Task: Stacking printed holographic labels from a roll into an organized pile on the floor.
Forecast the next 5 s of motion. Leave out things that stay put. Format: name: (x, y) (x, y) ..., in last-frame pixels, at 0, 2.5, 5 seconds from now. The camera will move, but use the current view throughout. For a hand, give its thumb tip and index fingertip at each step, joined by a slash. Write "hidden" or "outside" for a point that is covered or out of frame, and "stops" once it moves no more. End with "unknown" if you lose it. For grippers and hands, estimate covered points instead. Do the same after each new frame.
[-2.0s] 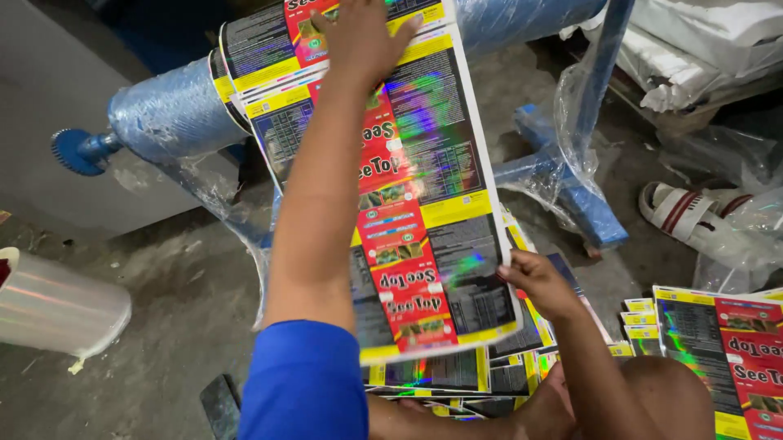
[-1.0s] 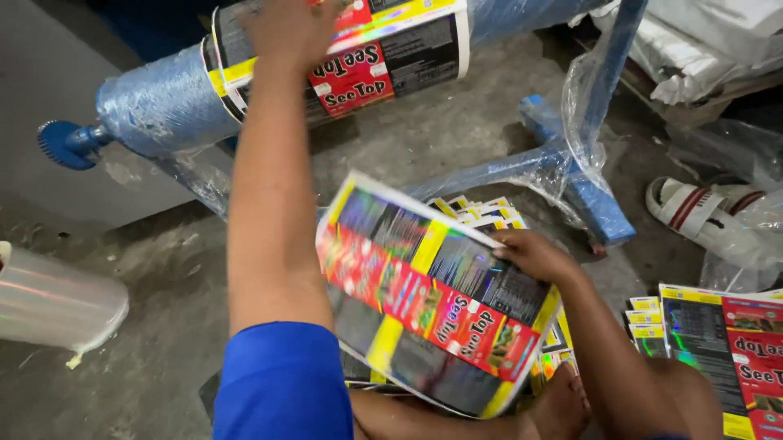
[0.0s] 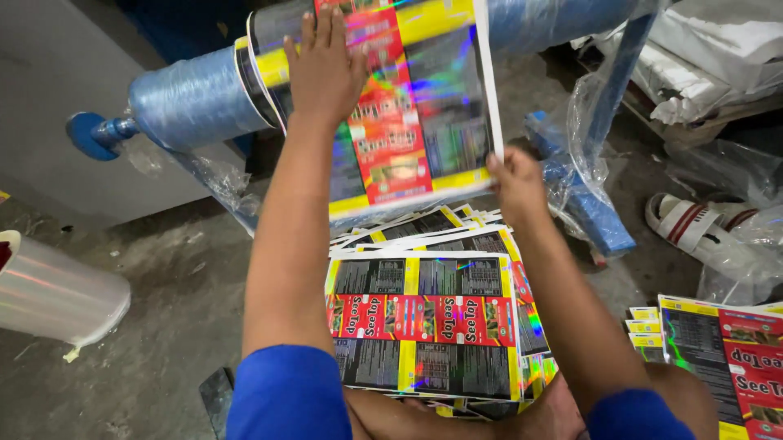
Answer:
holographic SeeTop label sheet: (385, 86) (441, 312) (444, 340)
left hand: (364, 50)/(333, 13) (338, 3)/(323, 7) unknown
right hand: (491, 158)/(490, 157) (467, 246)/(457, 235) (499, 272)/(489, 271)

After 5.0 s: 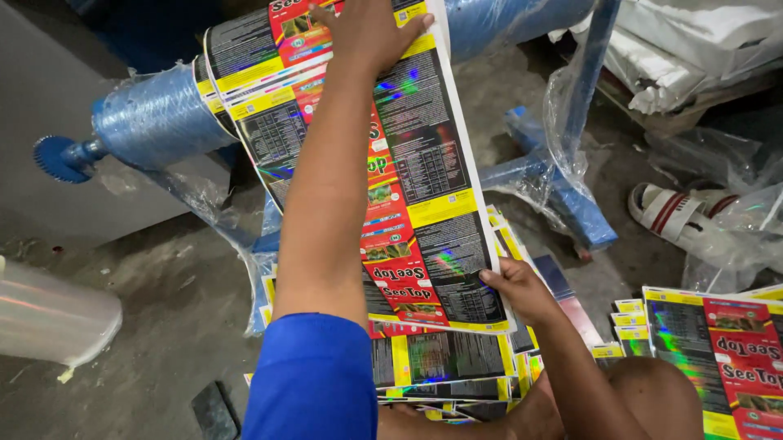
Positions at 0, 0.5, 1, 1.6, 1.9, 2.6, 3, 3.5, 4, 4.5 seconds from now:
holographic SeeTop label sheet: (373, 202) (364, 205) (419, 317) (403, 317) (403, 317) (403, 317) (403, 317) (403, 317) hidden hidden
holographic SeeTop label sheet: hidden hidden hidden (335, 46) (344, 99) (377, 213) (370, 234) (366, 203) (412, 312) (378, 312)
right hand: (483, 275)/(473, 274) (454, 290)/(453, 294) (457, 253)/(447, 237) (462, 64)/(460, 67) (471, 166)/(469, 168) (483, 264)/(473, 255) (520, 289)/(513, 284) (469, 278)/(462, 280) (465, 258)/(461, 239) (450, 72)/(440, 71)

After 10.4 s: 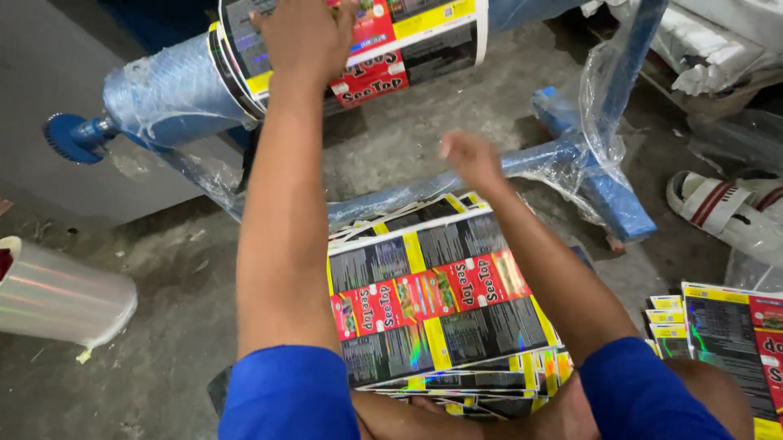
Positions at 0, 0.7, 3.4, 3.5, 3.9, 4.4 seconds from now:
roll of holographic labels on blue roller: (349, 51) (359, 52) (355, 67) (356, 62) (352, 59) (353, 50)
holographic SeeTop label sheet: (361, 24) (373, 67) (441, 313) stops
holographic SeeTop label sheet: hidden hidden hidden (367, 40) (372, 71) (385, 121)
left hand: (350, 1)/outside (374, 58)/(342, 23) (344, 6)/(322, 9) (349, 17)/(326, 3) (367, 51)/(335, 27) (367, 11)/outside
right hand: (447, 153)/(445, 140) (480, 65)/(480, 70) (461, 241)/(453, 231) (464, 156)/(456, 152) (494, 50)/(490, 52) (514, 218)/(512, 217)

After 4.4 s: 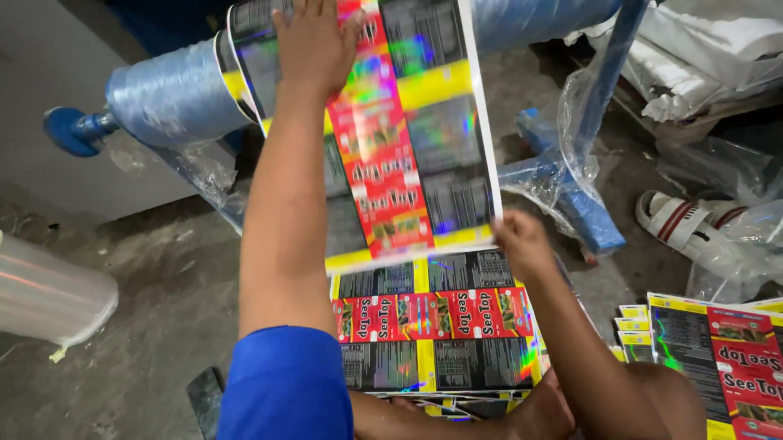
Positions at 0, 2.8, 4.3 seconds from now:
holographic SeeTop label sheet: (373, 122) (431, 334) (431, 334)
holographic SeeTop label sheet: hidden (378, 134) (394, 202)
left hand: (360, 19)/outside (323, 22)/(304, 6) unknown
right hand: (496, 224)/(493, 223) (490, 229)/(484, 227) (486, 254)/(478, 252)

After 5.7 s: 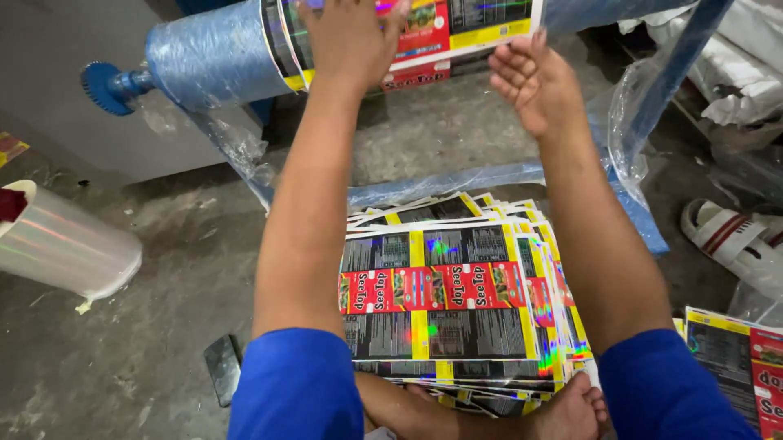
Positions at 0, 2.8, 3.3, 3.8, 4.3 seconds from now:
holographic SeeTop label sheet: (416, 24) (405, 180) (460, 291) (435, 284) (435, 284)
right hand: (534, 48)/(517, 50) (481, 254)/(477, 253) (480, 221)/(478, 217) (548, 27)/(533, 20) (544, 25)/(526, 30)

